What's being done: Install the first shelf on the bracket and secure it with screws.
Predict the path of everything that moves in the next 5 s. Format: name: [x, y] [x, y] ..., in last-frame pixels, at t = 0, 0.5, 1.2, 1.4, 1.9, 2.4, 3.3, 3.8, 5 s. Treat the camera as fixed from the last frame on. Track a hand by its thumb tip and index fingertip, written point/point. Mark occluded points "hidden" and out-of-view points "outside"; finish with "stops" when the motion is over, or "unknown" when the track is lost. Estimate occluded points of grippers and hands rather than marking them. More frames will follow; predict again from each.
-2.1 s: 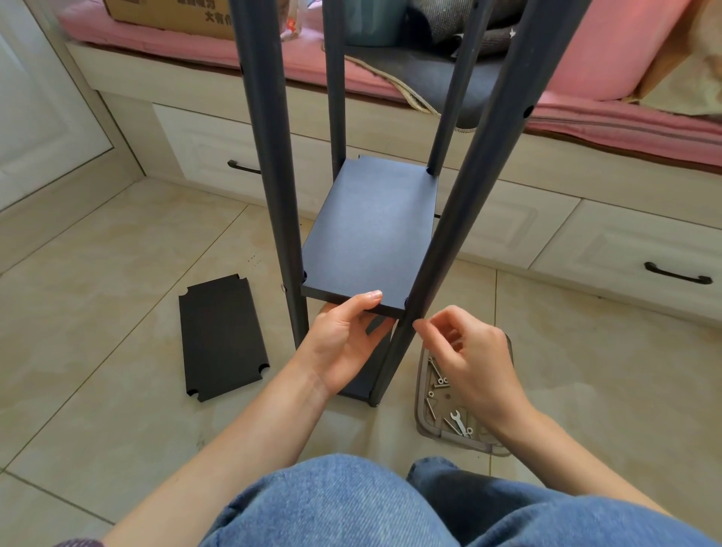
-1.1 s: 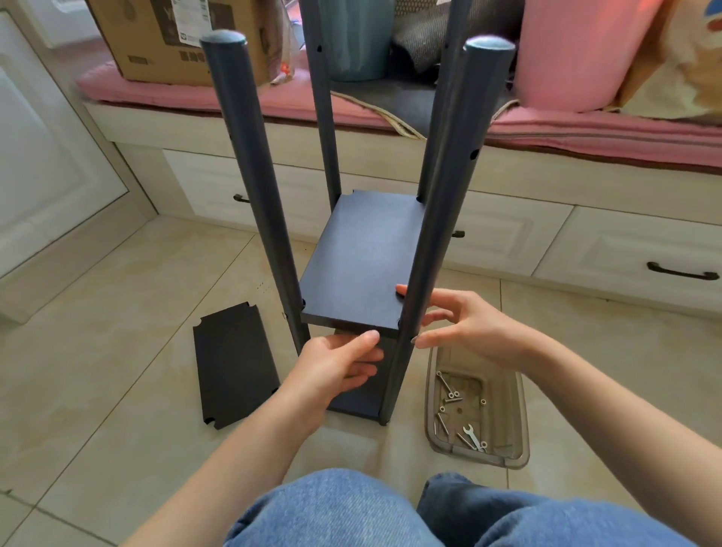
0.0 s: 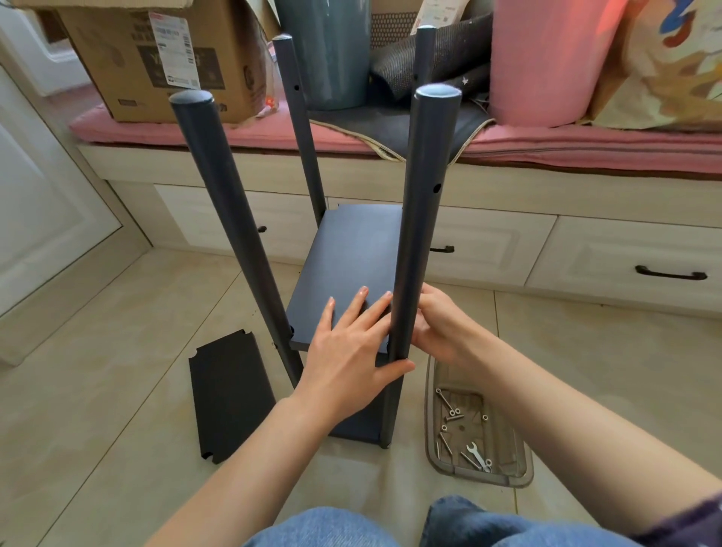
dark metal shelf rack: [346, 274] [348, 278] [355, 280] [357, 278] [361, 275] [360, 280] [357, 286] [343, 291] [310, 368]
left hand: [416, 356]/[406, 293] [415, 354]/[405, 305] [416, 355]/[404, 309] [417, 355]/[406, 307] [417, 354]/[410, 306] [422, 353]/[407, 309] [423, 356]/[417, 312] [399, 344]/[398, 302] [305, 425]/[297, 398]
right hand: [390, 294]/[385, 286] [395, 288]/[384, 291] [464, 427]/[457, 428] [456, 430]/[442, 424] [451, 421]/[446, 421] [418, 412]/[416, 407] [411, 367]/[408, 370] [427, 359]/[422, 358] [376, 402]/[376, 400]

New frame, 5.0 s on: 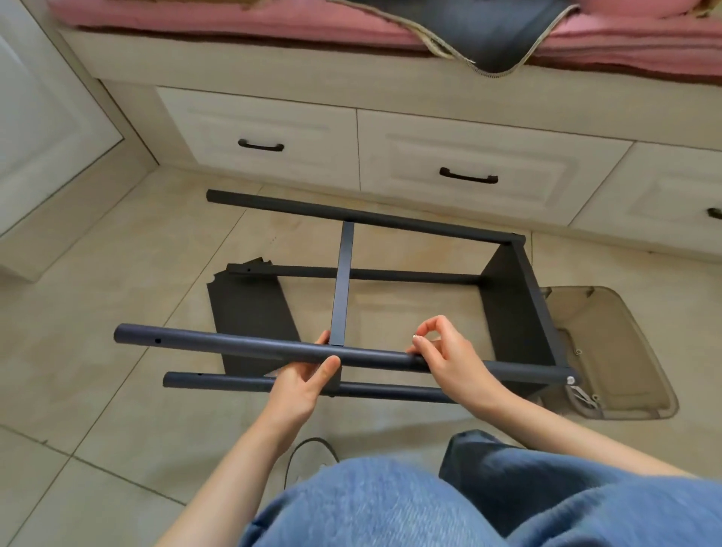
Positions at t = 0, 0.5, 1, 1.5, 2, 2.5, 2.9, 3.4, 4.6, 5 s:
left hand: [337, 356]/[327, 329] [336, 376]/[328, 403] [331, 387]/[321, 328] [332, 390]/[341, 327] [330, 398]/[336, 339] stops
right hand: [413, 338]/[414, 336] [410, 348]/[410, 349] [405, 346]/[406, 348] [345, 340]/[343, 343] [330, 370]/[331, 370] [331, 376]/[332, 374] [332, 378]/[333, 382] stops

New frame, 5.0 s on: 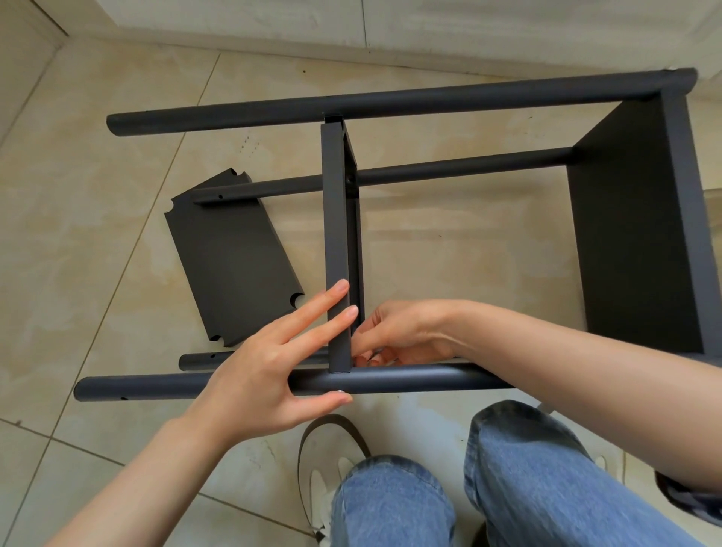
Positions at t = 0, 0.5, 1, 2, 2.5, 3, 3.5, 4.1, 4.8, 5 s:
left hand: [349, 393]/[353, 303] [350, 394]/[352, 303] [351, 393]/[353, 302] [352, 390]/[355, 300] [352, 390]/[355, 300] [354, 391]/[355, 300] [354, 390]/[355, 299] [354, 391]/[357, 300] [330, 391]/[333, 335] [286, 404]/[294, 394]
right hand: [341, 362]/[349, 367] [343, 359]/[348, 364] [347, 360]/[347, 366] [351, 357]/[353, 364] [353, 358]/[360, 362] [354, 358]/[358, 359] [352, 354]/[344, 359] [349, 352]/[356, 359] [431, 371]/[419, 361] [431, 369]/[417, 357]

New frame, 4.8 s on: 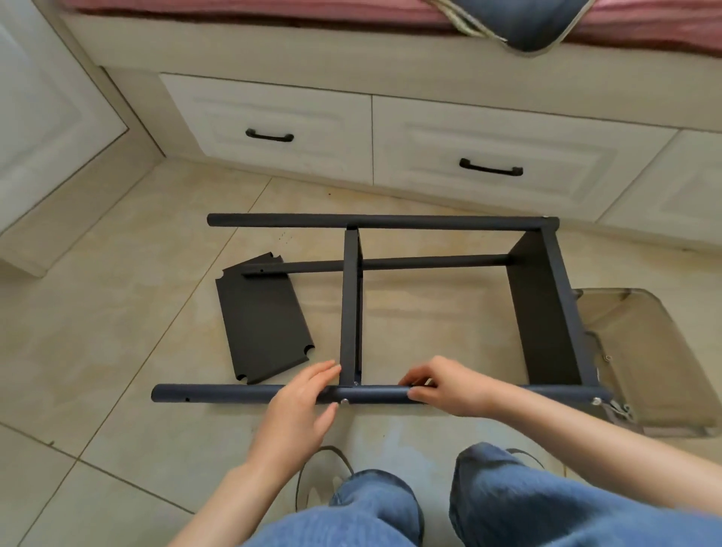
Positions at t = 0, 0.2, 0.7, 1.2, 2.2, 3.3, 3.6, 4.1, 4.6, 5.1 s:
dark metal shelf rack: [352, 310] [351, 309] [351, 309] [354, 294] [386, 176] [448, 217] [427, 205] [403, 212] [406, 205] [403, 204]
left hand: [336, 401]/[341, 361] [306, 405]/[314, 395] [329, 379]/[330, 385] [332, 363]/[330, 366] [328, 212]/[294, 194] [320, 251]/[320, 234] [295, 210]/[283, 184] [427, 268]/[433, 263] [455, 261]/[456, 253] [463, 259]/[461, 246]
right hand: [406, 390]/[398, 388] [406, 389]/[397, 385] [405, 387]/[397, 383] [410, 371]/[398, 364] [405, 320]/[390, 303] [606, 204]/[603, 216] [576, 230]/[577, 236] [530, 263]/[546, 271] [544, 281]/[535, 260] [539, 278]/[528, 248]

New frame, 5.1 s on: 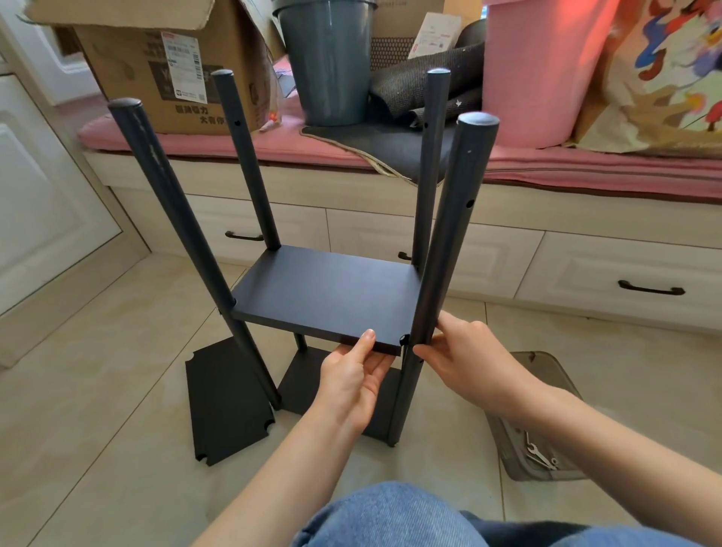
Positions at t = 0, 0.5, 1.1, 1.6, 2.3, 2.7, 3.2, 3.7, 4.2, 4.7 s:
translucent plastic hardware box: [539, 426] [539, 426] [539, 426] [539, 426] [515, 419] [472, 426] stops
left hand: [373, 332]/[373, 323] [373, 332]/[377, 329] [417, 375]/[388, 306] [429, 350]/[405, 300] [431, 351]/[405, 301] [432, 352]/[404, 303] [431, 355]/[406, 306] [428, 358]/[406, 308] [427, 359]/[404, 310] [419, 355]/[407, 306]
right hand: [417, 343]/[411, 323] [407, 340]/[407, 325] [407, 341]/[402, 325] [479, 375]/[477, 369] [475, 452]/[473, 428] [434, 438]/[436, 415] [438, 450]/[436, 442] [446, 450]/[438, 446] [442, 452]/[440, 439] [467, 378]/[463, 382]

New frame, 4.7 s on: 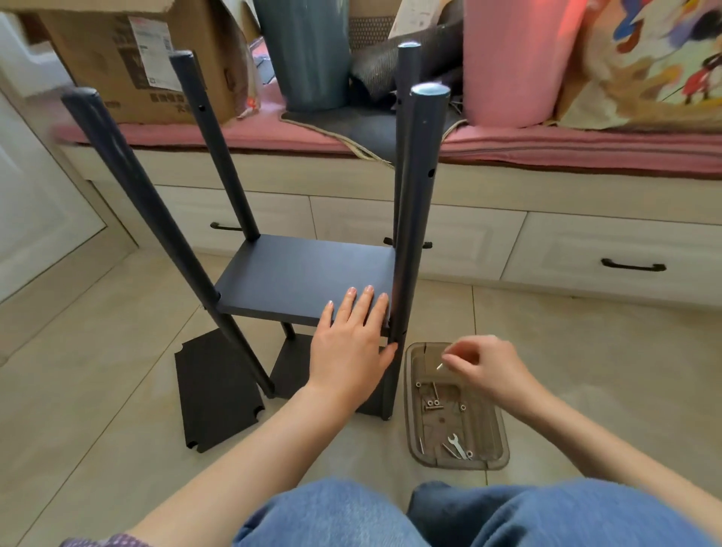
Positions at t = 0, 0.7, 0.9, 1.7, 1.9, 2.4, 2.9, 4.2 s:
silver bolt: [440, 364] [402, 321] [405, 316] [393, 310] [391, 309] [410, 327] [407, 342] [403, 340]
left hand: [395, 335]/[383, 288] [368, 320]/[376, 325] [381, 321]/[392, 327] [375, 309]/[389, 314] [375, 315]/[388, 322] [373, 314]/[387, 324] [375, 318]/[387, 328] [371, 312]/[386, 323]
right hand: [443, 357]/[440, 361] [406, 300]/[394, 266] [403, 299]/[396, 274] [396, 289]/[392, 285] [397, 291]/[393, 288] [419, 333]/[420, 327] [408, 361]/[419, 356] [405, 349]/[410, 346]

